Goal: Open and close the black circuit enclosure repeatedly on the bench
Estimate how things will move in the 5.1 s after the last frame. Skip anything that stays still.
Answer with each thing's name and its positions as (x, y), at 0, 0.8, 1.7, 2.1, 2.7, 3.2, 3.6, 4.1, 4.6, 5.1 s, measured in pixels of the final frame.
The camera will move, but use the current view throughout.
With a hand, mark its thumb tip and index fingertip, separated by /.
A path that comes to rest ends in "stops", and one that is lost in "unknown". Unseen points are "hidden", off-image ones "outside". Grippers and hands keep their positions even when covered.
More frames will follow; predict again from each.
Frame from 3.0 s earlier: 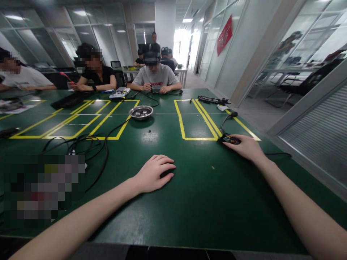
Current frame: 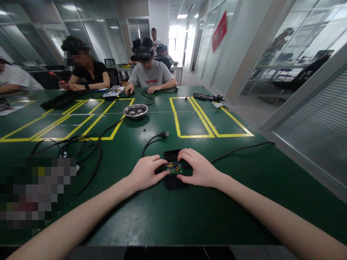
green circuit board with power cord: (174, 168) (172, 166) (176, 179) (175, 176) (176, 176) (174, 166) (174, 166) hidden hidden hidden
black enclosure lid: (172, 155) (172, 154) (173, 154) (173, 154) (173, 154) (173, 154) (175, 157) (175, 166) (174, 164) (176, 167)
black enclosure base: (176, 183) (176, 183) (176, 183) (176, 180) (176, 179) (175, 170) (175, 170) (175, 172) (174, 170) (176, 172)
left hand: (168, 172)/(167, 165) (166, 168)/(166, 162) (162, 167)/(149, 178) (161, 164)/(150, 175) (166, 166)/(157, 174) (164, 158)/(163, 155) (172, 174)/(170, 161) (170, 173)/(170, 168) stops
right hand: (179, 176)/(179, 165) (180, 170)/(179, 161) (188, 174)/(195, 179) (186, 171)/(193, 178) (187, 168)/(191, 172) (183, 155)/(181, 149) (182, 159)/(180, 156) (181, 177)/(175, 166) (182, 170)/(176, 164) (178, 174)/(173, 166)

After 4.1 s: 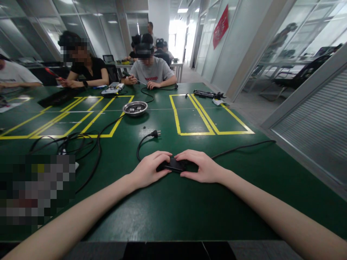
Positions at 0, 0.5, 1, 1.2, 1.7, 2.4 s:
right hand: (181, 175)/(175, 163) (182, 167)/(175, 162) (178, 172)/(172, 163) stops

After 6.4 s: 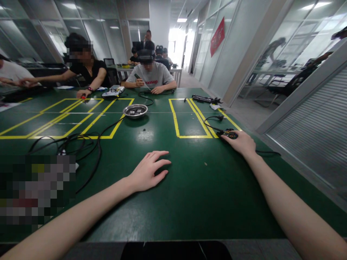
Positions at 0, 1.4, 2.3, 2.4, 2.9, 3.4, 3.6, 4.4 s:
green circuit board with power cord: (230, 134) (175, 168) (173, 165) (173, 165) (172, 164) (173, 175) stops
black enclosure lid: (222, 132) (173, 156) (169, 153) stops
black enclosure base: (224, 137) (178, 182) (173, 178) stops
left hand: (166, 171)/(171, 166) (166, 167)/(169, 166) (165, 164)/(166, 162) (164, 164)/(166, 162) (161, 160)/(160, 163) (158, 163)/(145, 174) (159, 165)/(146, 175) (162, 166)/(151, 176)
right hand: (221, 135)/(227, 134) (175, 180)/(173, 161) (168, 176)/(170, 159) (169, 174)/(170, 158) (186, 162)/(187, 164) (188, 171)/(188, 174) (188, 171)/(189, 175) (182, 168)/(187, 174)

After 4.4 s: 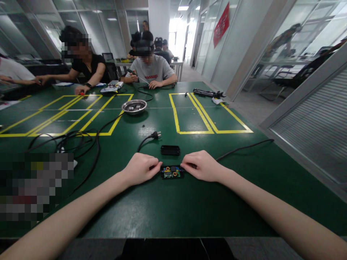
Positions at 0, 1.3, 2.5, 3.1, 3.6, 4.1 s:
black enclosure lid: (170, 150) (174, 153) (171, 163) stops
black enclosure base: (172, 176) (171, 169) stops
left hand: (161, 163)/(150, 172) (166, 172)/(166, 149) (167, 172)/(168, 159) (167, 169)/(168, 159) (169, 171)/(168, 161) (173, 172)/(170, 161)
right hand: (181, 165)/(187, 171) (181, 160)/(174, 151) (174, 172)/(171, 163) (176, 174)/(171, 162) (172, 172)/(169, 162) (178, 168)/(173, 162)

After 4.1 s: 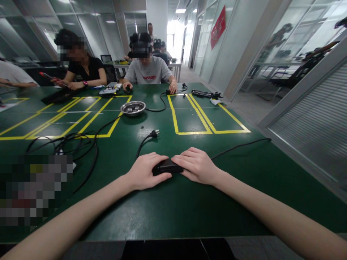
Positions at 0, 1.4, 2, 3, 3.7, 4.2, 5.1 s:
green circuit board with power cord: (169, 167) (169, 167) (169, 167) (169, 167) (169, 167) (169, 167) (238, 129)
black enclosure lid: (168, 165) (171, 166) (166, 164) (242, 118) (236, 127) hidden hidden
black enclosure base: (168, 170) (171, 170) (166, 168) (240, 120) (235, 130) (235, 133) (235, 133)
left hand: (172, 173)/(169, 162) (170, 172)/(168, 165) (169, 169)/(170, 170) (164, 170)/(170, 158) (164, 170)/(169, 160) (164, 170)/(168, 161) (163, 171)/(168, 163)
right hand: (177, 169)/(172, 163) (171, 176)/(166, 162) (171, 175)/(159, 167) (239, 119)/(246, 112) (230, 131)/(235, 124) unknown

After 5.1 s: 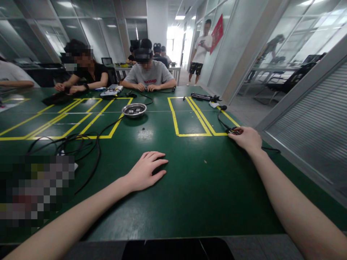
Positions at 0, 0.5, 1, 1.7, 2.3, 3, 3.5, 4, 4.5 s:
green circuit board with power cord: (236, 131) (245, 127) (219, 134) (179, 174) (175, 173) (172, 166) (173, 167) (171, 164) (177, 167)
black enclosure lid: hidden (230, 132) (212, 135) (171, 166) (170, 159) (168, 155) stops
black enclosure base: (234, 135) (234, 135) (216, 138) (177, 193) (176, 191) (174, 187) (174, 183) stops
left hand: (164, 171)/(168, 164) (165, 172)/(169, 164) (165, 171)/(169, 164) (168, 178)/(170, 176) (166, 172)/(167, 172) (166, 172)/(165, 165) (165, 173)/(165, 164) (164, 169)/(165, 162) (160, 168)/(163, 166)
right hand: (228, 134)/(233, 132) (235, 128)/(241, 127) (211, 137)/(218, 136) (178, 183)/(172, 172) (177, 186)/(171, 163) (173, 184)/(170, 160) (168, 179)/(170, 159) (174, 168)/(174, 158) (189, 167)/(187, 169)

